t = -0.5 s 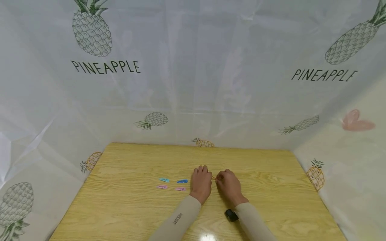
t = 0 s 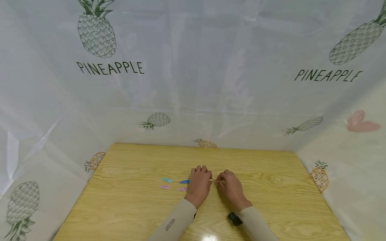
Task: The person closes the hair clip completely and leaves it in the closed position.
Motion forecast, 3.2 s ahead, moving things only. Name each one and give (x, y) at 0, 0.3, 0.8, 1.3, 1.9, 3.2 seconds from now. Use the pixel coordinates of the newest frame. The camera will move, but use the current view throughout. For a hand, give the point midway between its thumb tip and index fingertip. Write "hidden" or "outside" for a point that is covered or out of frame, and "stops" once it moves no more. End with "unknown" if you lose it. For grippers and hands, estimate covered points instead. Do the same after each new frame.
orange hair clip: (214, 181) (210, 183) (207, 190) (203, 197) (201, 198) (199, 191)
left hand: (212, 184) (209, 185) (203, 195) (200, 202) (198, 204) (197, 195)
right hand: (219, 186) (216, 188) (210, 195) (206, 203) (202, 203) (201, 195)

